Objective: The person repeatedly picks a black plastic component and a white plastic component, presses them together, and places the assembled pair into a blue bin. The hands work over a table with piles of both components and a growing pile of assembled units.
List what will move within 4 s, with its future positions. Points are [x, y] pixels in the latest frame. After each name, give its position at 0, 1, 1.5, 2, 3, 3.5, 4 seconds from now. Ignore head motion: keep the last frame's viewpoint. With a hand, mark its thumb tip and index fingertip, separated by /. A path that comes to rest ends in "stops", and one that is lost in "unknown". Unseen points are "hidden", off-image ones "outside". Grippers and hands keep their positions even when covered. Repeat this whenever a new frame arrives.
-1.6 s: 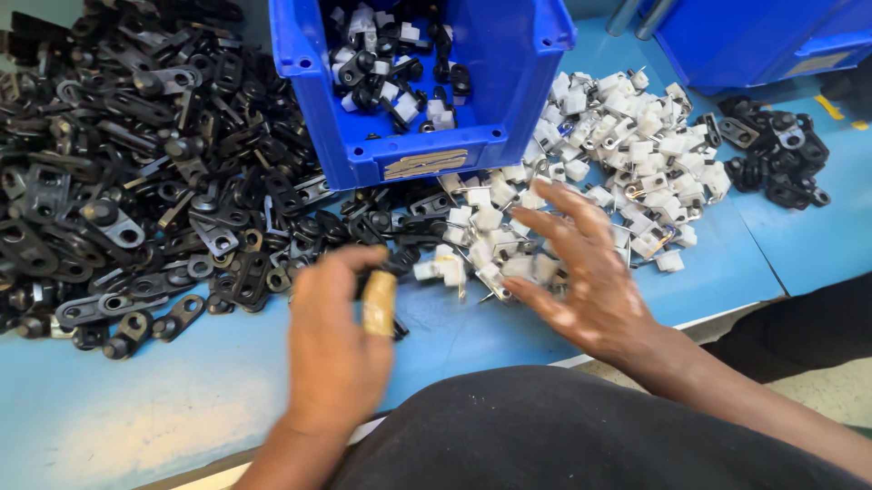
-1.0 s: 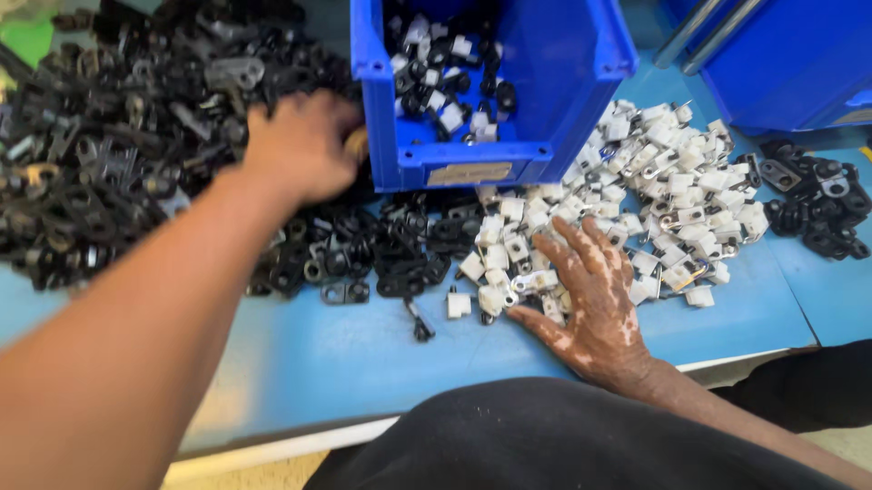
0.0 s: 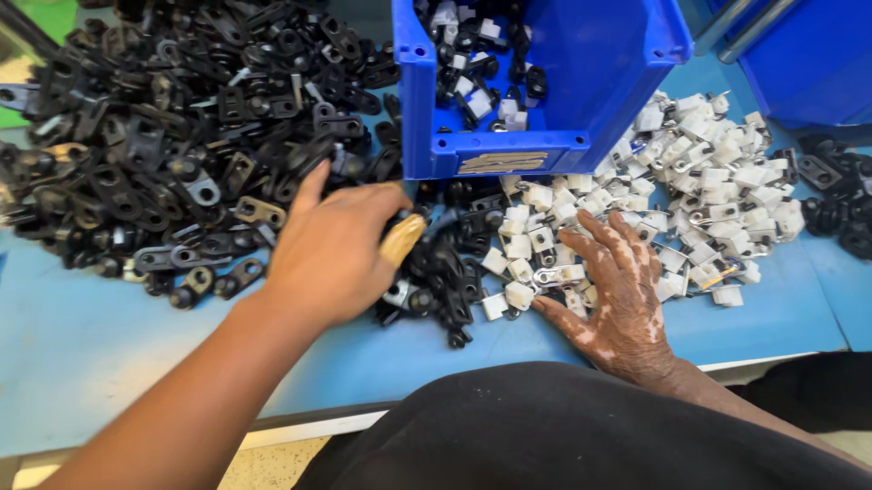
black plastic link: hidden [448, 346] [478, 361] [446, 273] [559, 205] [638, 221] [641, 209]
white plastic block with metal tab: hidden hidden [579, 217] [644, 321] [640, 217] [648, 148] [703, 164]
left hand: [392, 237]/[400, 207] [432, 288]/[412, 223] [440, 372]/[471, 341] [430, 289]/[438, 243] [510, 221]/[547, 232] [609, 212]/[624, 126] [590, 188]/[584, 132]
right hand: [539, 307]/[564, 236] [550, 283]/[573, 219] [553, 228]/[563, 205] [625, 339]/[632, 315] [630, 239]/[638, 189] [649, 178]/[635, 129] [688, 210]/[715, 162]

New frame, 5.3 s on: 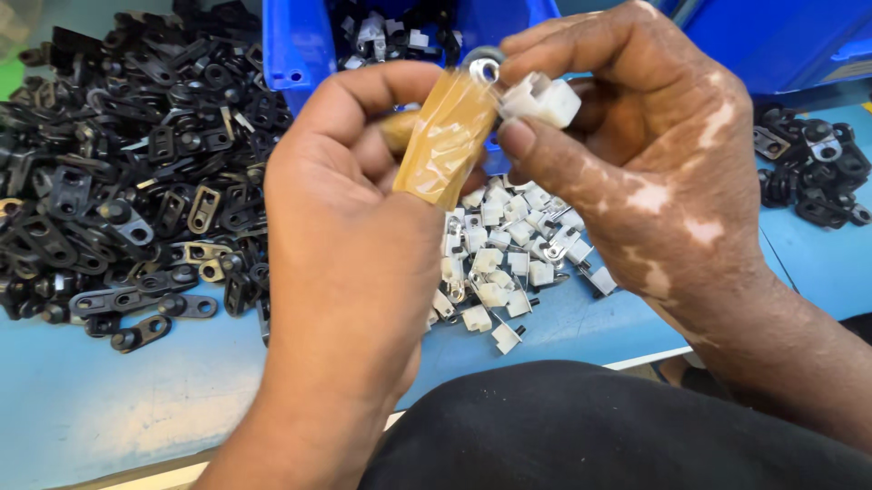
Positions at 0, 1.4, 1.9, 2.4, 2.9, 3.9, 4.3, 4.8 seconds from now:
black plastic link: [482, 68] [482, 113] hidden hidden hidden hidden hidden hidden
white plastic block with metal tab: [540, 102] [503, 125] hidden hidden hidden hidden hidden hidden
black plastic link: hidden hidden [429, 245] [500, 368] [482, 238] [469, 166] [525, 210] [487, 208]
white plastic block with metal tab: [505, 338] [505, 338] [523, 312] [577, 360] [530, 258] hidden hidden hidden
left hand: [454, 146]/[429, 88] [399, 249]/[393, 234] [414, 266]/[419, 228] [492, 380]/[518, 343] [453, 226]/[487, 226] [427, 205]/[479, 175] [468, 223]/[471, 157] [466, 156]/[471, 65]
right hand: [502, 138]/[529, 68] [532, 218]/[529, 170] [525, 330]/[517, 306] [583, 367]/[566, 337] [531, 249]/[527, 199] [514, 182]/[513, 132] [504, 174]/[485, 143] [486, 162]/[476, 107]

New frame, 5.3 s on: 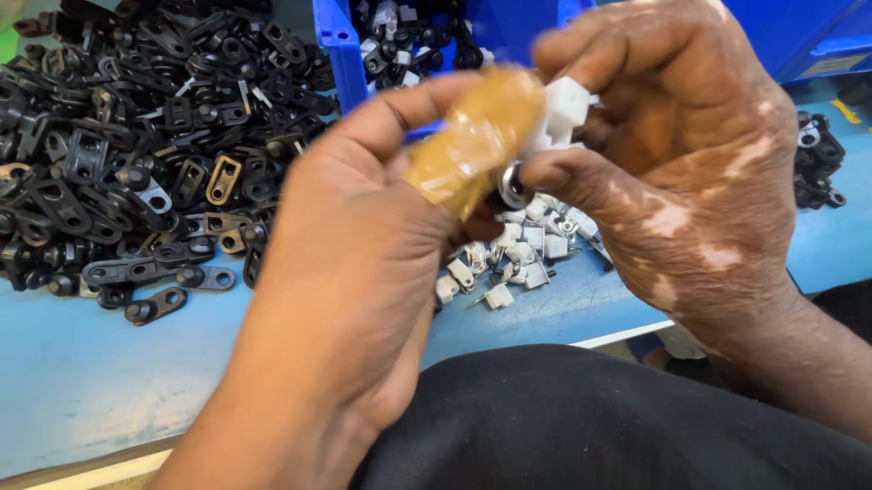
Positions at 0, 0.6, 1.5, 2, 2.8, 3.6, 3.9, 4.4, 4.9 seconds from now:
black plastic link: [512, 184] [535, 124] [504, 85] [534, 113] [517, 154] hidden hidden hidden hidden
white plastic block with metal tab: [561, 109] [608, 65] [554, 119] [547, 148] [553, 175] hidden hidden hidden hidden
black plastic link: hidden hidden hidden hidden hidden [377, 256] [415, 248] [492, 153] [501, 175]
white plastic block with metal tab: [499, 295] [499, 295] [499, 295] [499, 295] [499, 295] [494, 282] [554, 232] [540, 124] [520, 135]
left hand: [493, 131]/[495, 78] [496, 109]/[492, 80] [471, 85]/[460, 28] [506, 124]/[505, 72] [472, 103]/[481, 99] [361, 303]/[378, 245] [384, 316]/[413, 230] [445, 157]/[483, 154] [462, 169]/[486, 150]
right hand: [537, 166]/[574, 87] [578, 107]/[610, 50] [522, 137]/[559, 95] [500, 208]/[576, 110] [523, 228]/[547, 143] [496, 298]/[486, 265] [559, 232]/[534, 227] [557, 151]/[562, 99] [540, 162]/[533, 111]

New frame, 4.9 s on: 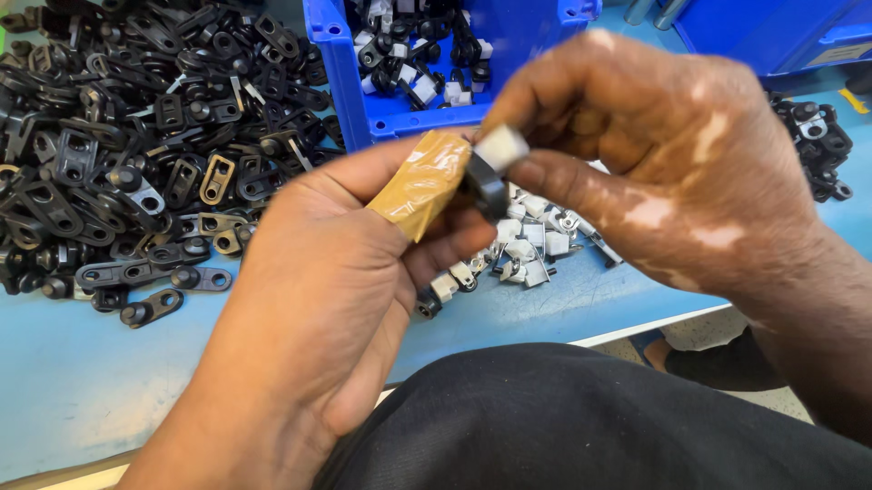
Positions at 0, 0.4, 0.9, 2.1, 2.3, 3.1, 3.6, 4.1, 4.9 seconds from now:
black plastic link: [484, 186] [483, 143] [494, 139] [486, 98] [526, 92] [522, 312] hidden hidden hidden
white plastic block with metal tab: [500, 147] [500, 100] [541, 94] [519, 124] [521, 152] [551, 318] hidden hidden hidden
white plastic block with metal tab: hidden hidden hidden hidden hidden hidden hidden [493, 201] [534, 194]
left hand: [443, 181]/[469, 160] [440, 167]/[431, 97] [478, 72]/[480, 17] [456, 86]/[434, 38] [457, 171]/[448, 100] [421, 269]/[430, 235] [385, 217]/[381, 191] [405, 234]/[408, 214] [434, 307]/[416, 268]
right hand: [522, 173]/[513, 121] [508, 141]/[504, 68] [532, 159]/[575, 77] [518, 163]/[553, 98] [475, 190]/[538, 106] [542, 319]/[531, 267] [493, 222]/[456, 207] [516, 205]/[524, 195] [538, 195]/[522, 182]

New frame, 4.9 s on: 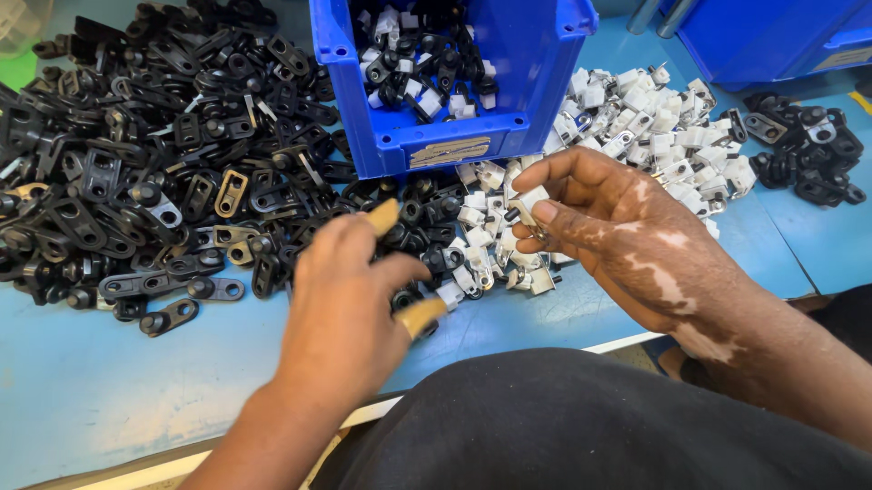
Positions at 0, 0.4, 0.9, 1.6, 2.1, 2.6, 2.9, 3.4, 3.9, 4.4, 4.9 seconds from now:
black plastic link: hidden [423, 292] [482, 223] [462, 205] [457, 127] [501, 161] [492, 142] [510, 86] [516, 100] hidden hidden
white plastic block with metal tab: [533, 203] [528, 211] [506, 192] [501, 194] [487, 121] [532, 94] [556, 82] [593, 84] [514, 159] [522, 257] hidden
left hand: [435, 314]/[418, 275] [421, 306]/[424, 275] [470, 233]/[482, 222] [421, 220]/[452, 233] [445, 172]/[429, 93] [468, 191]/[448, 139] [469, 109]/[461, 72] [476, 97]/[460, 41] [497, 109]/[476, 44] [402, 269]/[387, 250] [386, 236]/[372, 218]
right hand: [536, 203]/[521, 191] [529, 214]/[517, 195] [504, 214]/[506, 174] [511, 215]/[494, 167] [497, 169]/[503, 87] [515, 145]/[565, 93] [513, 107]/[557, 71] [545, 99]/[553, 78] [488, 205]/[549, 130] [525, 283]/[499, 236] [476, 297]/[476, 280]

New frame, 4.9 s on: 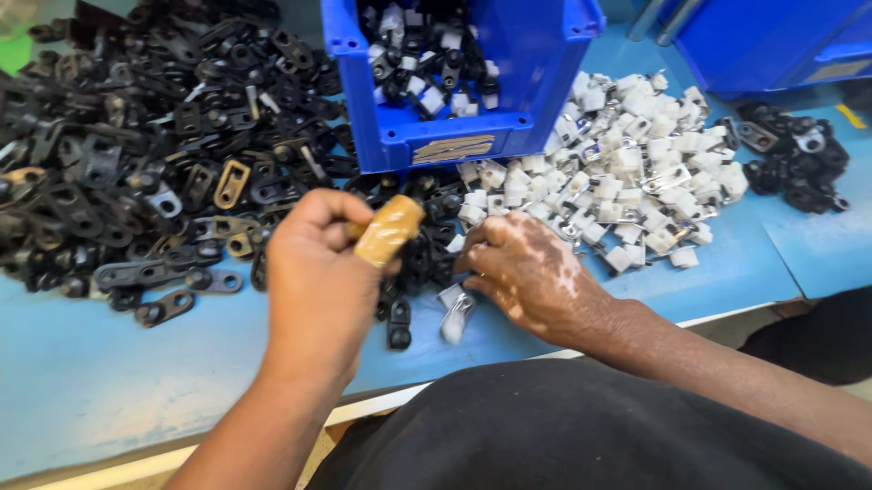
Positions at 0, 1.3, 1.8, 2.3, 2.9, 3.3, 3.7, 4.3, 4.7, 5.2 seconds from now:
black plastic link: hidden [457, 215] [478, 219] [483, 175] [505, 203] [511, 156] [523, 80] [496, 94] [482, 134] [494, 113]
white plastic block with metal tab: hidden [479, 201] [508, 184] [521, 172] [544, 135] [550, 105] [606, 76] [522, 128] [505, 154] [495, 162]
left hand: [394, 231]/[380, 212] [425, 209]/[446, 187] [431, 201]/[462, 185] [459, 157]/[488, 176] [491, 147]/[490, 132] [472, 158]/[458, 128] [491, 105]/[462, 53] [473, 79]/[452, 9] [521, 41]/outside [444, 167]/[432, 107]
right hand: [479, 294]/[480, 278] [499, 216]/[512, 174] [509, 184]/[509, 163] [537, 195]/[528, 149] [536, 178]/[573, 110] [529, 134]/[579, 76] [552, 98]/[566, 78] [501, 177]/[548, 106] [476, 206]/[558, 93] [484, 215]/[573, 101]

